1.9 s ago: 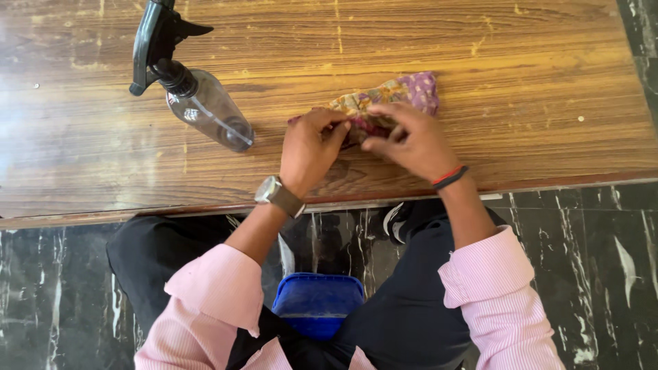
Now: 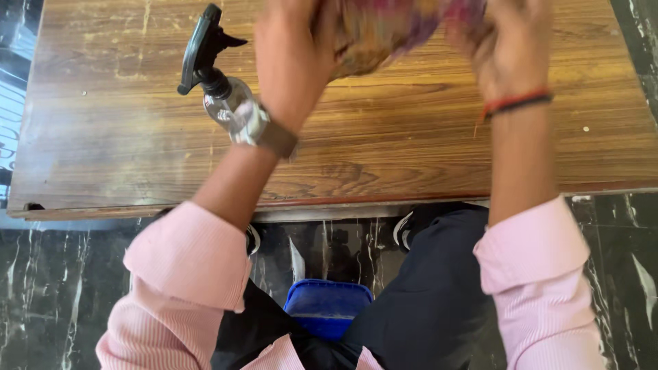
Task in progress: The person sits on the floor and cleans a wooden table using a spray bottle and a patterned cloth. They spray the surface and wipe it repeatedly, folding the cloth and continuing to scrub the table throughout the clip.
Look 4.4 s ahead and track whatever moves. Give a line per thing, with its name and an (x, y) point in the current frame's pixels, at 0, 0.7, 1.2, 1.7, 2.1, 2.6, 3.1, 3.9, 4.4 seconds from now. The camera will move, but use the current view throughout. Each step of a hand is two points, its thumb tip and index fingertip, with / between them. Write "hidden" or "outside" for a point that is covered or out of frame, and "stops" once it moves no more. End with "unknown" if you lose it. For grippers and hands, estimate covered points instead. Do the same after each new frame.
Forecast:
purple and yellow patterned cloth: (389, 29) (374, 120) (376, 111) (418, 36) (384, 140) (377, 143) (384, 148) (390, 96) (396, 51)
left hand: (326, 12)/(325, 10) (371, 74)/(370, 66) (377, 50)/(382, 39) unknown
right hand: outside (408, 133)/(425, 116) (421, 120)/(439, 99) (509, 36)/(500, 35) (417, 193)/(419, 175) (399, 176)/(395, 161) (415, 212)/(421, 183) unknown

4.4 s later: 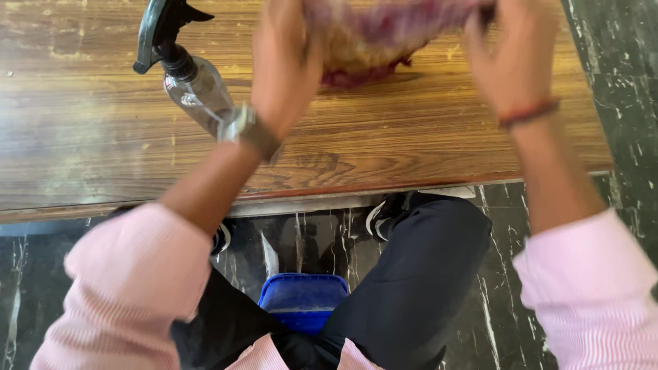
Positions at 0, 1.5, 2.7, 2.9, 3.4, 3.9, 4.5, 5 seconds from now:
purple and yellow patterned cloth: (375, 33) (356, 122) (337, 121) (338, 121) (341, 118) (325, 125) (334, 114) (340, 120)
left hand: (314, 60)/(309, 51) (315, 176)/(308, 152) (311, 173)/(313, 156) (300, 158)/(297, 144) (317, 153)/(297, 111) (284, 136)/(278, 128) (302, 121)/(285, 84) (317, 167)/(296, 117)
right hand: (459, 57)/(461, 49) (440, 120)/(452, 114) (389, 126)/(397, 119) (395, 115)/(404, 105) (381, 126)/(392, 108) (365, 109)/(375, 83) (363, 112)/(375, 87) (373, 112)/(391, 90)

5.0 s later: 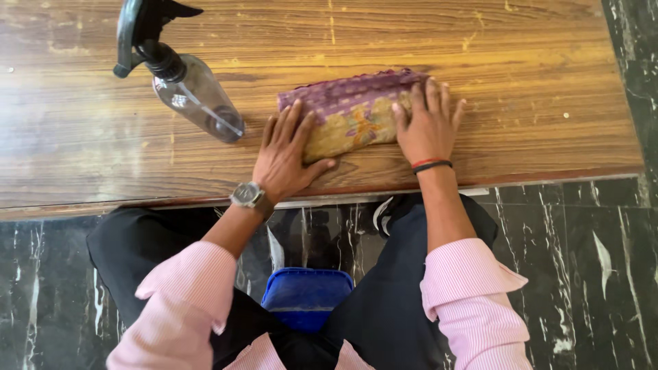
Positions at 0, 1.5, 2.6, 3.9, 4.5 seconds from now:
purple and yellow patterned cloth: (355, 113) (360, 110) (409, 95) (385, 86) (380, 94)
left hand: (331, 162)/(310, 110) (291, 146)/(283, 119) (293, 154)/(283, 130) (285, 155)/(274, 138) (214, 121)/(171, 100)
right hand: (389, 104)/(406, 81) (319, 148)/(316, 130) (429, 94)/(454, 76) (360, 109)/(380, 77) (381, 114)/(414, 80)

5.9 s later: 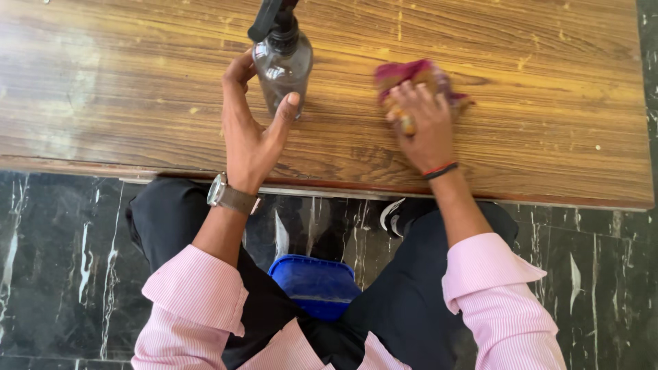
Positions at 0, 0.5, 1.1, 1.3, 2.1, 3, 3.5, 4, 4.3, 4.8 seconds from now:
purple and yellow patterned cloth: (416, 90) (365, 108) (412, 92) (347, 122) (406, 78) (477, 79) (354, 97) (475, 79) (334, 122) (476, 74)
left hand: (300, 96)/(251, 53) (314, 108)/(250, 55) (315, 108)/(254, 53) (316, 111)/(257, 58) (304, 111)/(258, 69) (309, 108)/(253, 64) (306, 107)/(257, 67) (306, 109)/(254, 66) (305, 107)/(253, 69) (304, 108)/(259, 76)
right hand: (391, 118)/(392, 90) (362, 143)/(353, 116) (391, 127)/(388, 99) (346, 166)/(326, 137) (390, 116)/(384, 89) (434, 107)/(449, 79) (359, 133)/(339, 110) (435, 108)/(451, 76) (334, 166)/(316, 141) (446, 111)/(449, 77)

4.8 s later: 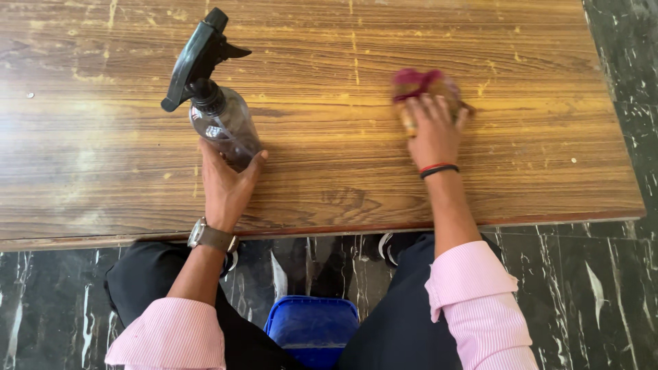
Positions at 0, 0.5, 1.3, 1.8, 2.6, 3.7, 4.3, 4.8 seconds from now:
purple and yellow patterned cloth: (427, 97) (303, 154) (352, 127) (354, 154) (405, 97) (362, 113) (384, 106) (326, 143)
clear spray bottle with black trigger: (219, 114) (215, 115) (218, 115) (220, 114) (224, 111) (228, 112) (232, 111) (222, 108)
left hand: (265, 154)/(219, 133) (263, 153)/(215, 127) (264, 152)/(218, 133) (263, 151)/(220, 132) (263, 150)/(223, 133) (267, 151)/(229, 134) (272, 152)/(234, 134) (251, 114)/(193, 54)
right hand: (407, 133)/(403, 103) (308, 190)/(289, 171) (354, 163)/(346, 131) (389, 122)/(413, 99) (404, 117)/(415, 102) (337, 148)/(345, 110) (354, 136)/(365, 101) (344, 136)/(330, 133)

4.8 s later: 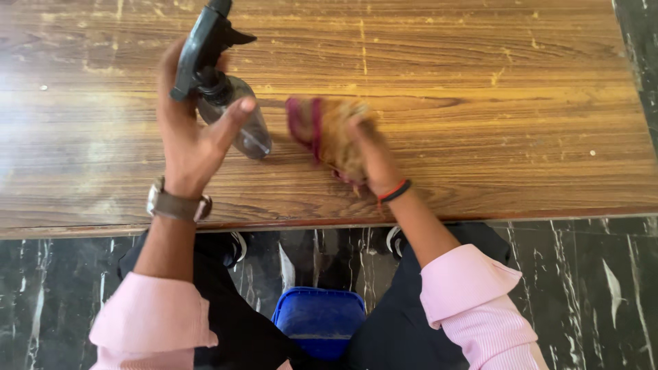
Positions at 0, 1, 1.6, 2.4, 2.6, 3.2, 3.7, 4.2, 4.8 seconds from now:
purple and yellow patterned cloth: (331, 136) (441, 88) (437, 86) (309, 142) (390, 97) (397, 94) (316, 139) (501, 89) (342, 121)
clear spray bottle with black trigger: (224, 101) (298, 145) (221, 131) (215, 127) (226, 127) (248, 124) (235, 119) (236, 123) (237, 112)
left hand: (252, 106)/(195, 48) (355, 159)/(367, 132) (239, 117)/(217, 92) (258, 140)/(183, 116) (265, 143)/(194, 118) (281, 148)/(223, 110) (278, 153)/(233, 126) (278, 159)/(246, 131) (274, 155)/(235, 114)
right hand: (349, 129)/(335, 127) (484, 76)/(452, 61) (406, 98)/(428, 82) (315, 192)/(299, 146) (376, 133)/(376, 95) (368, 119)/(380, 87) (330, 180)/(302, 143) (472, 106)/(490, 84) (339, 172)/(326, 129)

